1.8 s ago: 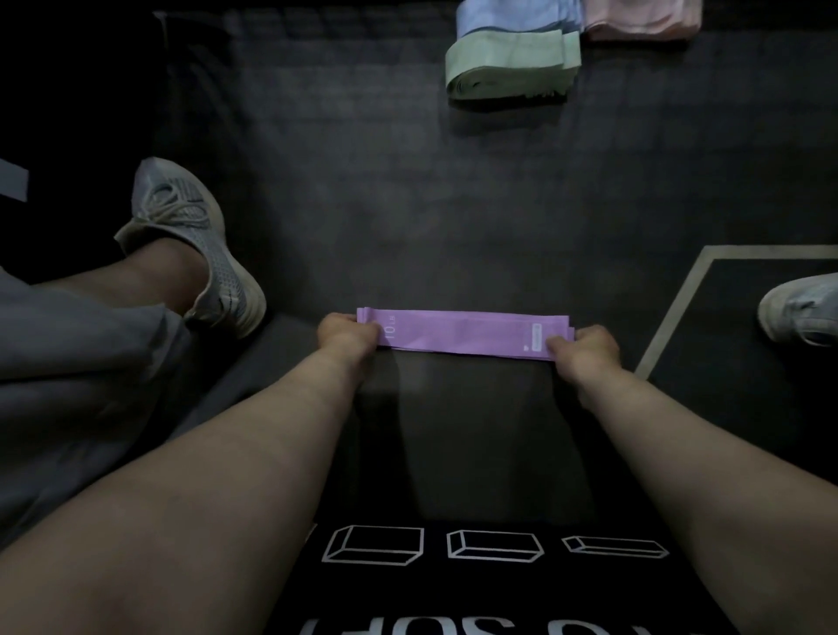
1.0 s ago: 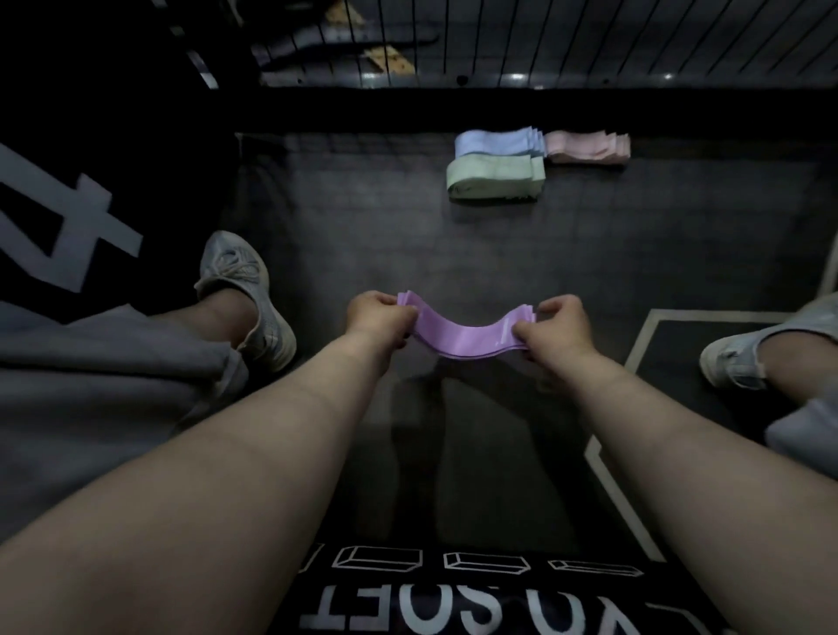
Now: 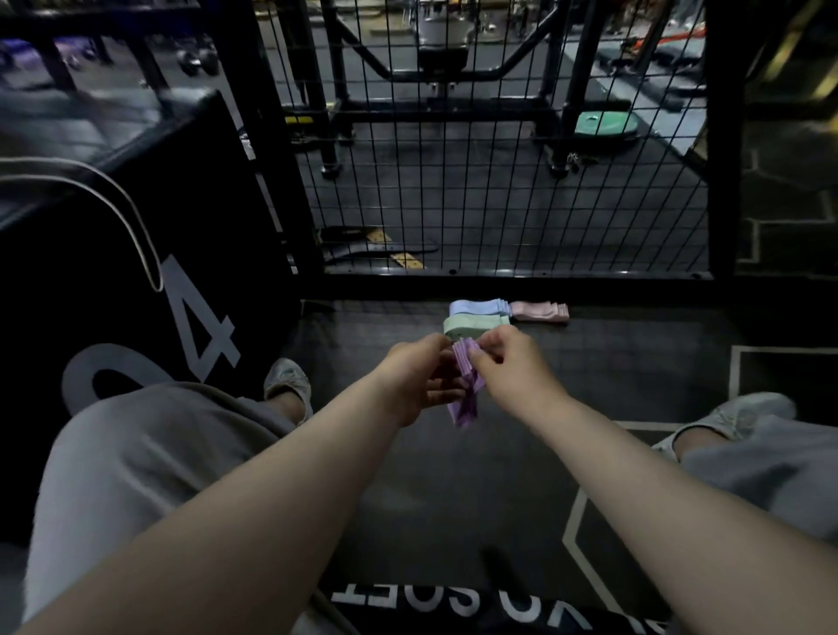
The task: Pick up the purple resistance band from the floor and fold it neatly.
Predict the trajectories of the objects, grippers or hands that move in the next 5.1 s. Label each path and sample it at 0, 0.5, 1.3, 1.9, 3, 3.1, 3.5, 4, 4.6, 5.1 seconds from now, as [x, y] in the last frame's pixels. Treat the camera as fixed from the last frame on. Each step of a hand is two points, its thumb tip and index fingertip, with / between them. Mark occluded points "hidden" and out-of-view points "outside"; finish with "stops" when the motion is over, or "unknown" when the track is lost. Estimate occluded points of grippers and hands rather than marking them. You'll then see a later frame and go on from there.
stack of purple resistance bands: [466, 389] [465, 368] [486, 305] [504, 256] [544, 165] [552, 168] [576, 130] [663, 77] [594, 175] [567, 239]
left hand: [450, 346]/[464, 360] [414, 346]/[417, 349] [442, 340]/[467, 321] [450, 302]/[493, 301] [538, 324]/[485, 235] [553, 323]/[499, 249] [589, 279]/[528, 230] [635, 250]/[560, 176] [535, 172]/[524, 186] [530, 228]/[526, 225]
right hand: [467, 343]/[477, 348] [474, 340]/[475, 322] [538, 259]/[520, 233] [567, 179]/[539, 145] [618, 49]/[590, 51] [616, 45]/[592, 54] [641, 16]/[640, 43] outside [656, 142]/[652, 152] [608, 246]/[601, 251]

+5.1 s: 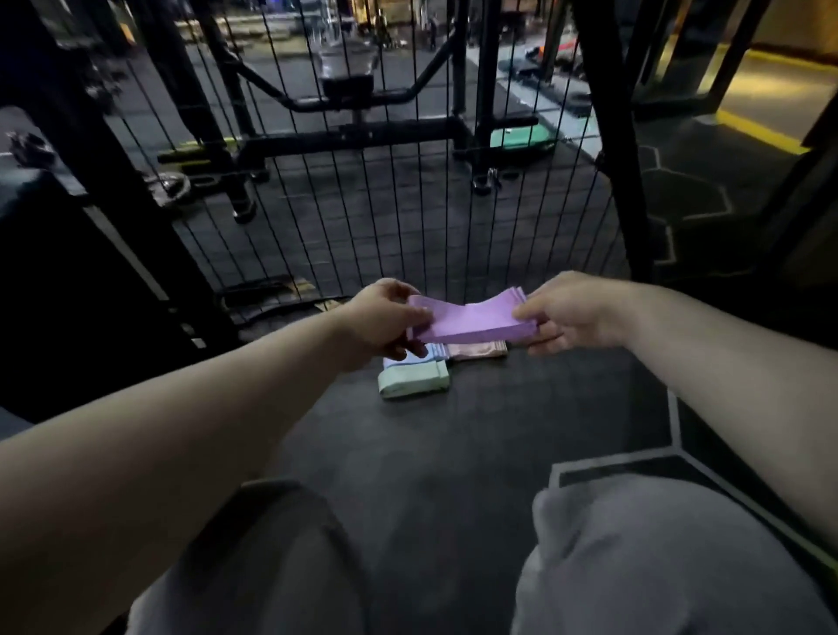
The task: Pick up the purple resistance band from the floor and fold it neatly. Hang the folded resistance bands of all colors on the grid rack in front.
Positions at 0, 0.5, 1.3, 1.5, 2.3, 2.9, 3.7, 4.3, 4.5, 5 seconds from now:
stack of purple resistance bands: [471, 319] [479, 339] [480, 359] [488, 363] [493, 373] stops
left hand: [428, 314]/[424, 307] [448, 338]/[448, 338] [453, 359]/[458, 343] [467, 364]/[469, 350] [467, 374]/[464, 365] [477, 383]/[479, 374] [394, 388]/[378, 367] [399, 391]/[397, 369] stops
right hand: [517, 321]/[512, 323] [514, 344]/[515, 345] [506, 362]/[507, 364] [513, 366]/[512, 366] [515, 370]/[526, 363] [508, 372]/[523, 365] [426, 368]/[449, 365] [428, 372]/[452, 369] stops

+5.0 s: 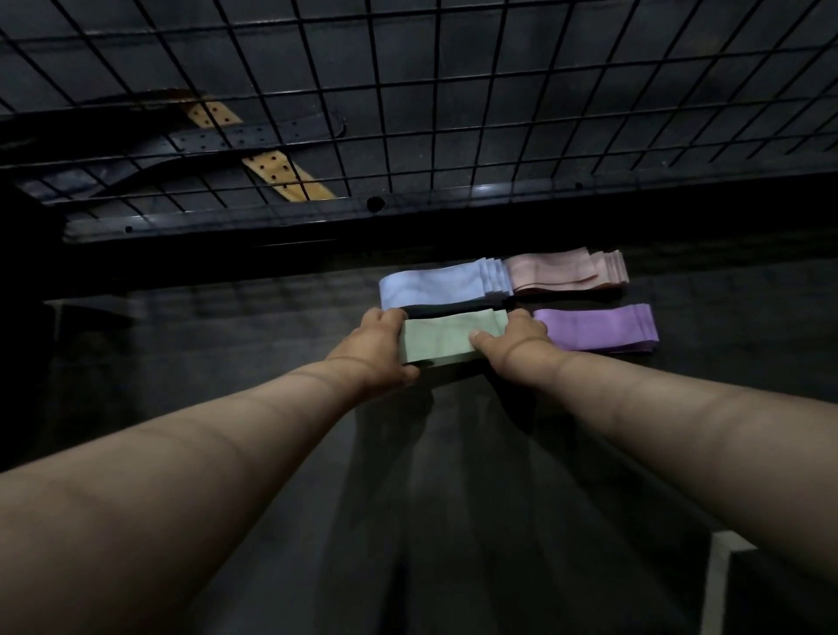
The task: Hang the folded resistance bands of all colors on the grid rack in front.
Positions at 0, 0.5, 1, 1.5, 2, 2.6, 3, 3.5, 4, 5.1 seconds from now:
stack of green resistance bands: [449, 338] [450, 352] [448, 375] [443, 374] [431, 383] [439, 405] [430, 417] [437, 412] [440, 399] [437, 397]
left hand: [416, 370]/[405, 318] [421, 357]/[406, 344] [413, 430]/[413, 389] [416, 431]/[417, 394] [414, 442]/[412, 405] [403, 432]/[408, 408] [388, 457]/[388, 410] [399, 451]/[393, 413] [413, 441]/[397, 404] [411, 455]/[405, 412]
right hand: [472, 329]/[513, 318] [468, 353]/[502, 327] [491, 413]/[478, 355] [478, 414]/[460, 332] [457, 426]/[432, 347] [445, 386]/[423, 342] [456, 402]/[445, 372] [476, 410]/[464, 374] [504, 430]/[493, 365] [459, 453]/[444, 325]

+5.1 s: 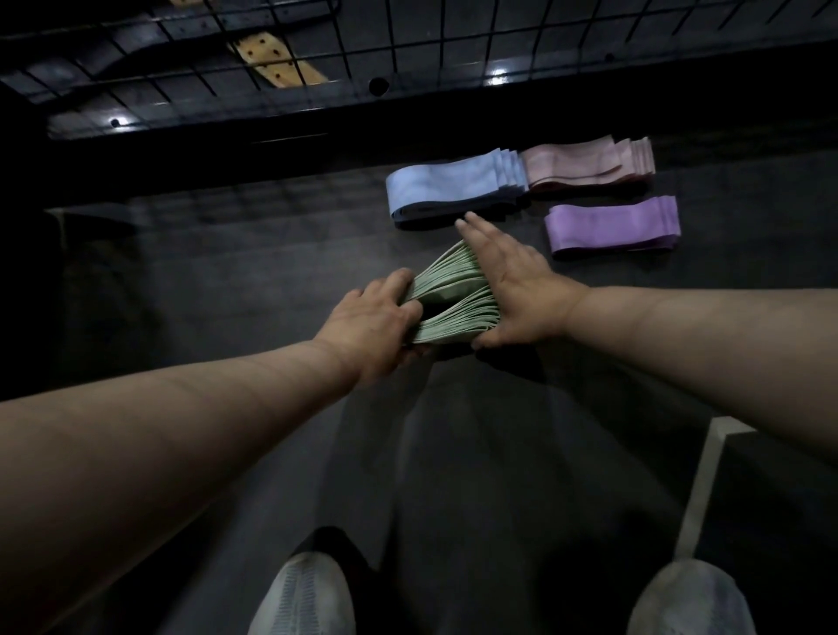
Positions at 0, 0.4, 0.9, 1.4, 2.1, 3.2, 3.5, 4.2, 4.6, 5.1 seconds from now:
stack of green resistance bands: [449, 300] [439, 302] [458, 312] [465, 310] [470, 298] [453, 293] [453, 293] [455, 294] [456, 294] [463, 300]
left hand: [424, 350]/[417, 311] [412, 343]/[400, 314] [436, 355]/[429, 325] [443, 343]/[430, 321] [461, 340]/[442, 313] [458, 340]/[462, 311] [466, 338]/[457, 315] [457, 350]/[464, 307] [455, 351]/[463, 315] [455, 348]/[452, 329]
right hand: [471, 347]/[457, 219] [472, 331]/[456, 265] [477, 373]/[479, 264] [502, 340]/[522, 324] [475, 359]/[506, 341] [474, 353]/[500, 344] [475, 350]/[490, 350] [480, 361]/[501, 332] [483, 359]/[505, 322] [483, 364]/[485, 336]

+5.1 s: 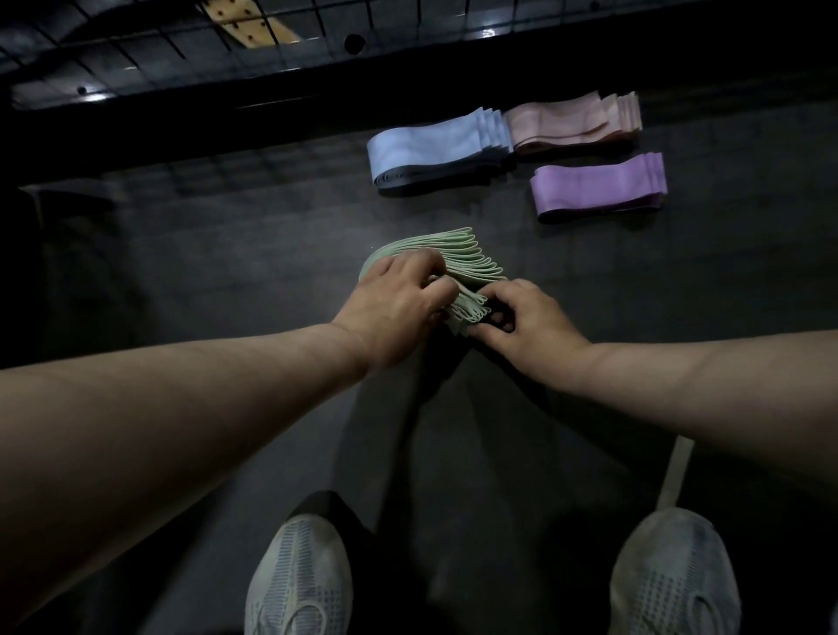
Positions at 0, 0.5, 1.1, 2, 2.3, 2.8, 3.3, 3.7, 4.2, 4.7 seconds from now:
stack of green resistance bands: [448, 264] [442, 260] [444, 263] [445, 268] [442, 268] [441, 264] [444, 257] [473, 268] [474, 206] hidden
left hand: [441, 313]/[438, 294] [441, 314]/[441, 305] [444, 311]/[441, 306] [420, 322]/[426, 268] [425, 318]/[424, 293] [409, 311]/[435, 303] [418, 321]/[431, 297] [451, 309]/[458, 230] [455, 243]/[472, 198] unknown
right hand: [470, 328]/[472, 301] [478, 318]/[478, 291] [475, 315]/[483, 285] [468, 337]/[467, 287] [463, 331]/[467, 304] [467, 350]/[462, 284] [442, 332]/[445, 307] [477, 284]/[466, 286] [561, 225]/[507, 254] unknown

